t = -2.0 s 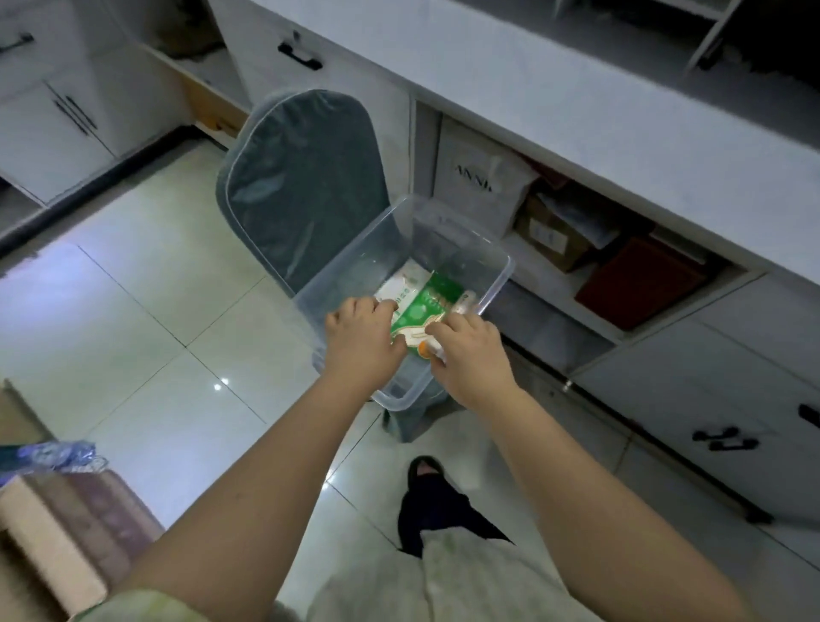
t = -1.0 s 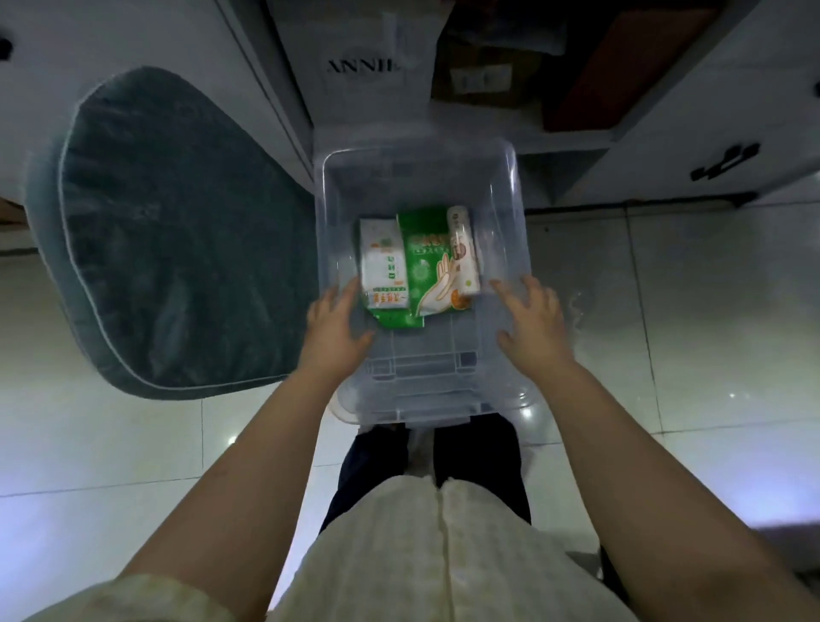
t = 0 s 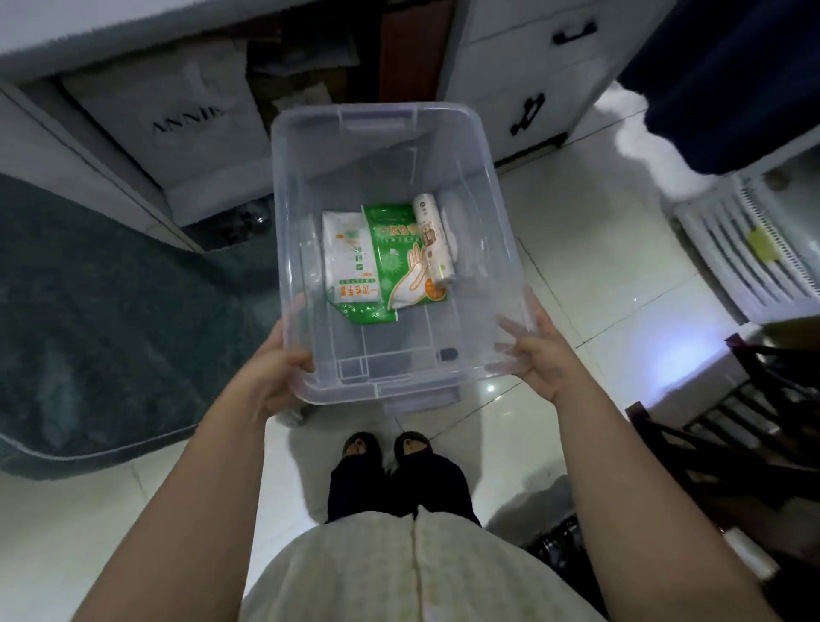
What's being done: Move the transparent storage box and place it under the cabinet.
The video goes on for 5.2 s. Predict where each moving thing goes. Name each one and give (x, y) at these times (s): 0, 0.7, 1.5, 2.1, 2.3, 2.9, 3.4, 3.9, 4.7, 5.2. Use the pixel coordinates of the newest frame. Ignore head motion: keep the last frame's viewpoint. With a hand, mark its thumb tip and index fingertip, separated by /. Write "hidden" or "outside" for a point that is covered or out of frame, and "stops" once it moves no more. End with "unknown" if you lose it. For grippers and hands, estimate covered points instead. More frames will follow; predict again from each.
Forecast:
transparent plastic storage box: (400, 254) outside outside outside outside outside outside outside outside outside
left hand: (314, 368)/(313, 301) (708, 165)/(725, 91) outside outside outside outside outside outside outside outside
right hand: (502, 349)/(513, 289) outside outside outside outside outside outside outside outside outside

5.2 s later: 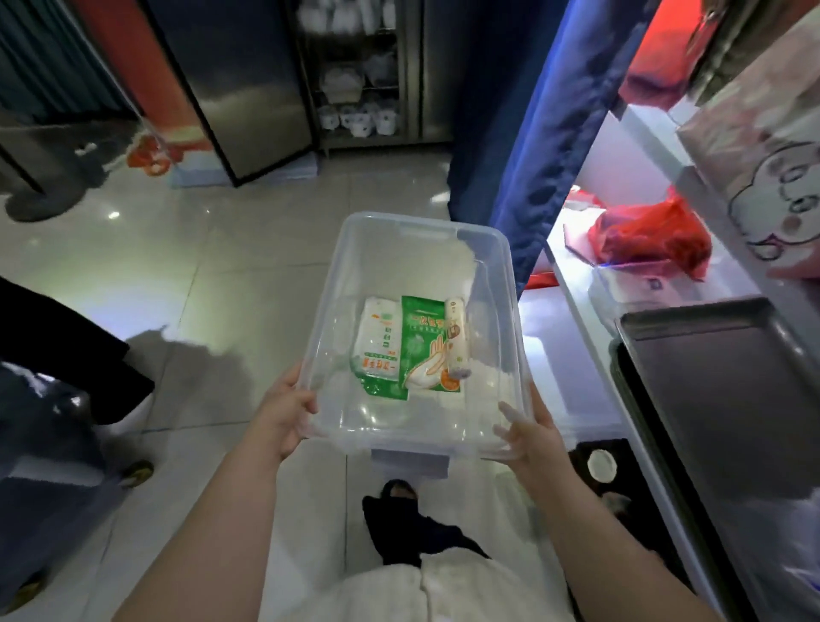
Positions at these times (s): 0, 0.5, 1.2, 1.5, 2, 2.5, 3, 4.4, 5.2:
transparent plastic storage box: (416, 340) (465, 304) (492, 313) (513, 313) (529, 326) (540, 330) stops
transparent plastic box lid: hidden (572, 419) (572, 419) (572, 419) (572, 419) (572, 419) (572, 419) (550, 397) (534, 381)
left hand: (314, 411)/(325, 358) (373, 309)/(395, 279) (420, 272)/(447, 268) (453, 272)/(478, 268) (490, 278)/(500, 282) (493, 285)/(504, 289) (525, 338)/(539, 335) (534, 393)/(571, 398) (505, 342)/(548, 353)
right hand: (499, 415)/(519, 381) (497, 370)/(524, 359) (456, 383)/(498, 379) (482, 376)/(528, 376) (488, 376)/(514, 387) (523, 385)/(552, 390) (488, 398)/(494, 397) (508, 431)/(523, 438) (494, 436)/(512, 453)

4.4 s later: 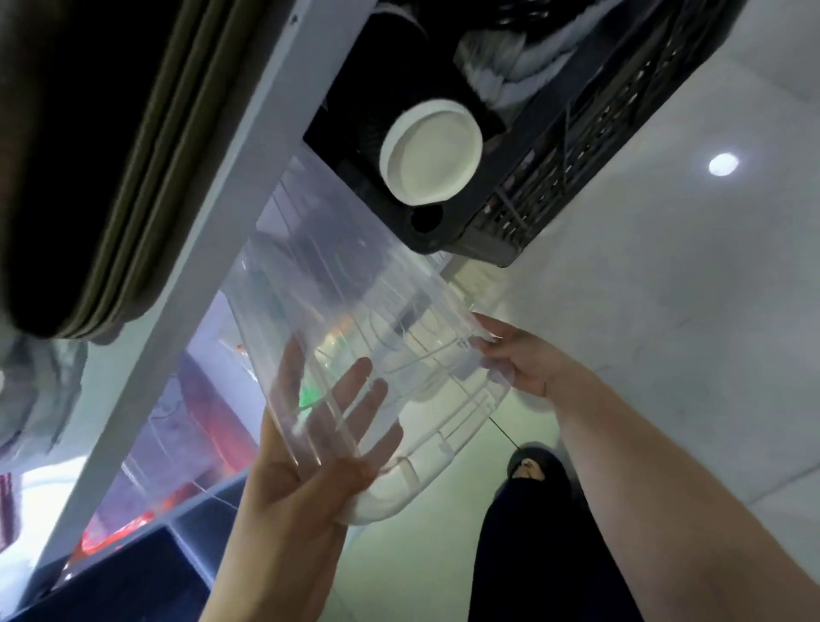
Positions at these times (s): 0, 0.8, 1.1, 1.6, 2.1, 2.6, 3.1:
transparent plastic storage box: (243, 404) (243, 404) (243, 404) (243, 404) (243, 404) (243, 404) (280, 424)
transparent plastic box lid: (365, 346) (352, 419) (320, 436) (202, 528) (212, 499) (208, 494) (228, 466)
left hand: (369, 443)/(315, 349) (287, 613)/(244, 469) outside/(229, 571) outside (186, 601)/(171, 569) (185, 594)/(215, 579) (305, 551)/(247, 512)
right hand: (479, 352)/(469, 320) (523, 401)/(523, 341) (511, 433)/(513, 350) (367, 492)/(335, 406) (317, 439)/(303, 378) (324, 436)/(349, 443) (357, 514)/(273, 492)

